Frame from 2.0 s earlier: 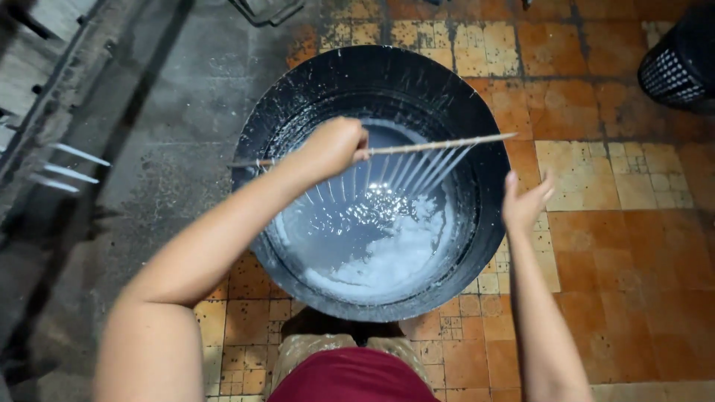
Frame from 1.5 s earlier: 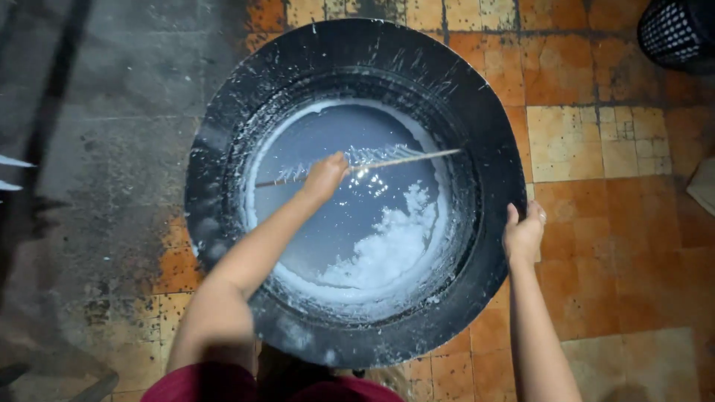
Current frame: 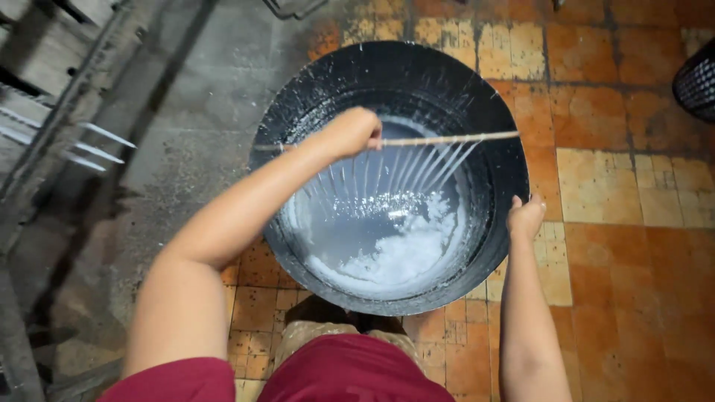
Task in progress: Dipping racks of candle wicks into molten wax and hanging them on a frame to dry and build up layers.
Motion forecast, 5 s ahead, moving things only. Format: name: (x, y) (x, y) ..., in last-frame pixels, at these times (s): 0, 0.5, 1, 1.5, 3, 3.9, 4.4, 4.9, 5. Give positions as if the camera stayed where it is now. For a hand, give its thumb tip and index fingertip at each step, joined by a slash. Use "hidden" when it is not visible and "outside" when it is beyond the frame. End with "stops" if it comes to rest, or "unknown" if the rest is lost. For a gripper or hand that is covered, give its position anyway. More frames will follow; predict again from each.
wooden rod with hanging white candles: (383, 160) (394, 102) (387, 97) (371, 145) (362, 150) (373, 150) (359, 164) (364, 176) (363, 179)
left hand: (381, 150)/(374, 145) (395, 70)/(377, 65) (385, 69)/(371, 61) (364, 139)/(356, 134) (357, 144)/(347, 139) (360, 141)/(349, 142) (354, 163)/(349, 157) (356, 179)/(353, 177) (355, 181)/(353, 180)
right hand: (515, 197)/(532, 195) (521, 210)/(532, 206) (523, 208)/(528, 203) (520, 213)/(528, 215) (514, 212)/(528, 212) (508, 210)/(518, 209) (508, 220)/(522, 216) (517, 222)/(532, 221) (518, 222)/(532, 221)

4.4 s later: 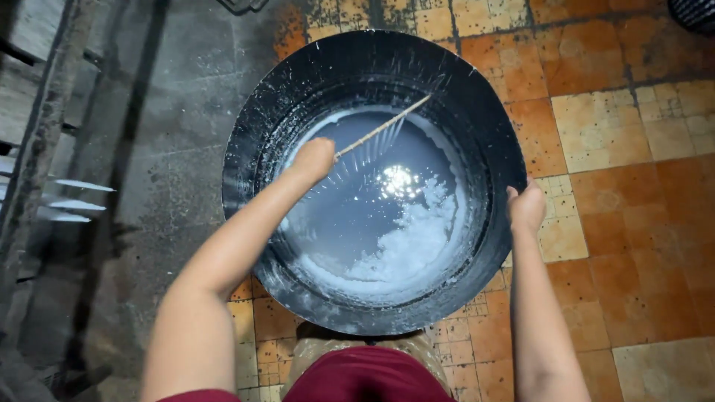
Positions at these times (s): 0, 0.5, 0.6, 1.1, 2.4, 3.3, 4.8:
wooden rod with hanging white candles: (341, 159) (350, 167) (350, 171) (346, 164) (386, 204) (369, 162) (362, 148)
left hand: (334, 159)/(328, 154) (342, 172)/(339, 171) (343, 174)/(340, 173) (337, 165)/(333, 164) (373, 202)/(363, 196) (361, 174)/(358, 171) (351, 145)/(344, 144)
right hand: (508, 188)/(524, 181) (518, 189)/(535, 185) (520, 189)/(535, 185) (515, 185)/(532, 180) (512, 180)/(524, 175) (521, 179)/(535, 182) (513, 170)/(526, 169)

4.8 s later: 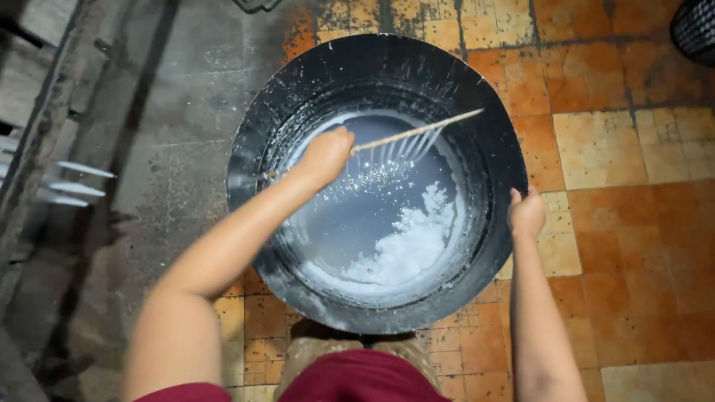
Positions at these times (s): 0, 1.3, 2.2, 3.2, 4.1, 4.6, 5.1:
wooden rod with hanging white candles: (363, 155) (390, 77) (384, 80) (374, 138) (374, 196) (374, 161) (375, 92)
left hand: (351, 151)/(345, 151) (324, 14)/(350, 22) (313, 26)/(350, 25) (354, 125)/(351, 128) (371, 201)/(367, 198) (365, 160)/(362, 157) (363, 74)/(340, 62)
right hand: (513, 188)/(525, 188) (499, 165)/(481, 147) (489, 130)/(465, 107) (509, 217)/(512, 212) (525, 229)/(520, 230) (520, 223)/(517, 218) (519, 206)/(509, 205)

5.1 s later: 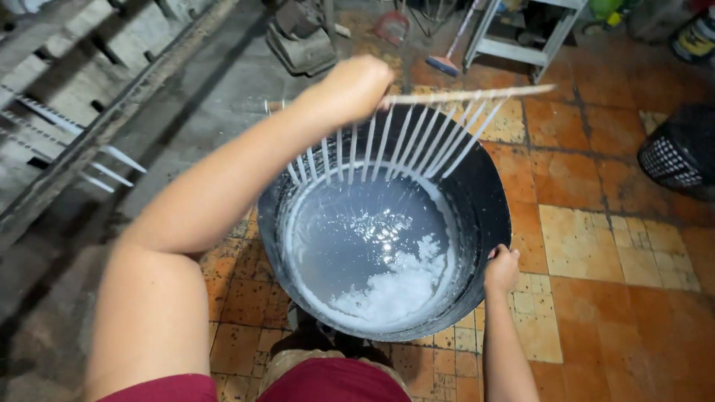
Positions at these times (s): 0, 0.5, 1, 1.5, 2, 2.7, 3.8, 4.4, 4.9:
wooden rod with hanging white candles: (397, 125) (390, 85) (392, 115) (390, 160) (379, 178) (370, 211) (398, 120) (406, 115) (416, 107)
left hand: (390, 110)/(376, 99) (398, 44)/(393, 34) (397, 78)/(389, 65) (381, 147)/(374, 137) (369, 180)/(368, 174) (364, 211)/(362, 211) (394, 98)/(390, 89) unknown
right hand: (500, 257)/(491, 255) (500, 251)/(491, 252) (500, 252)/(491, 254) (500, 266)/(492, 263) (506, 276)/(500, 273) (508, 279)/(500, 276) (498, 261)/(489, 258) (490, 253)/(487, 253) (488, 251)/(486, 247)

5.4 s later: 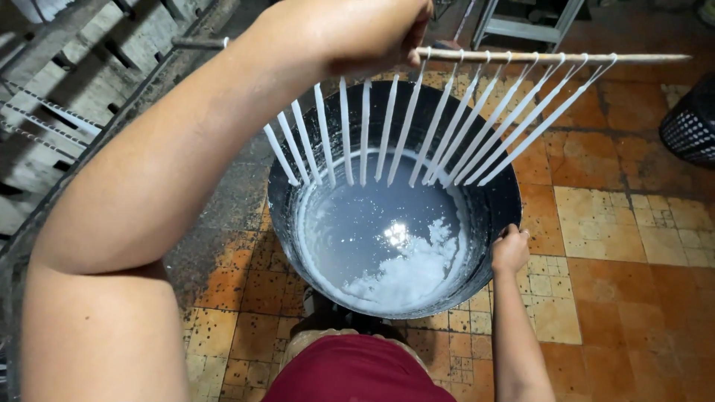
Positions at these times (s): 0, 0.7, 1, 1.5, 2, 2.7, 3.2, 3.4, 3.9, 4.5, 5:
wooden rod with hanging white candles: (422, 95) (399, 164) (395, 183) (396, 209) (395, 209) (394, 196) (390, 146) (389, 146) (389, 165) (391, 167) (413, 121)
left hand: (405, 61)/(403, 60) (384, 158)/(376, 153) (382, 185)/(378, 182) (385, 215)/(382, 211) (387, 211)/(383, 210) (386, 198)/(381, 196) (381, 141)/(375, 137) (382, 139)/(375, 135) (381, 163)/(378, 159) (382, 164)/(380, 160) (405, 101)/(393, 100)
right hand: (506, 237)/(503, 233) (513, 246)/(507, 245) (517, 249)/(510, 247) (519, 254)/(512, 249) (524, 255)/(516, 251) (519, 249)/(514, 245) (514, 245)/(508, 243) (515, 247)/(509, 244) (521, 251)/(514, 247) (522, 251)/(515, 247) (518, 241)/(509, 234)

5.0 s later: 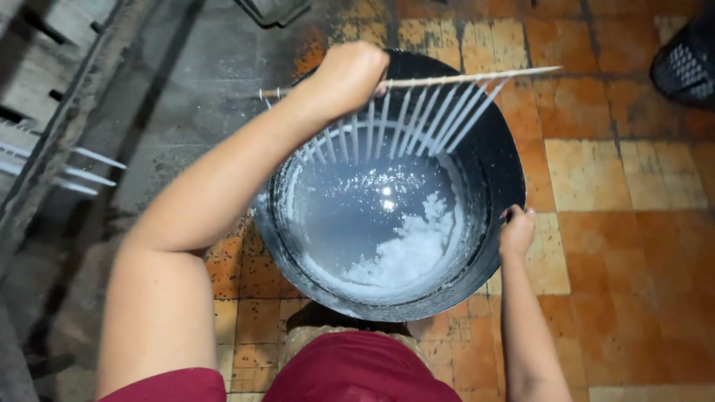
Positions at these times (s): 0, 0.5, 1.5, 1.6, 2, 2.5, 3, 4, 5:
wooden rod with hanging white candles: (397, 109) (383, 102) (410, 123) (413, 123) (429, 133) (421, 135) (399, 166) (386, 200) (402, 129)
left hand: (385, 85)/(371, 86) (383, 73)/(369, 72) (413, 93)/(390, 90) (417, 93)/(390, 92) (431, 109)/(409, 105) (422, 112)/(405, 107) (386, 163)/(377, 157) (380, 204)/(377, 201) (384, 116)/(369, 112)
right hand: (513, 221)/(504, 214) (511, 217)/(501, 211) (375, 174)/(448, 171) (377, 173)/(447, 169) (388, 171)/(449, 167) (422, 209)/(447, 193) (475, 237)/(480, 235) (522, 228)/(549, 202) (512, 222)/(540, 198)

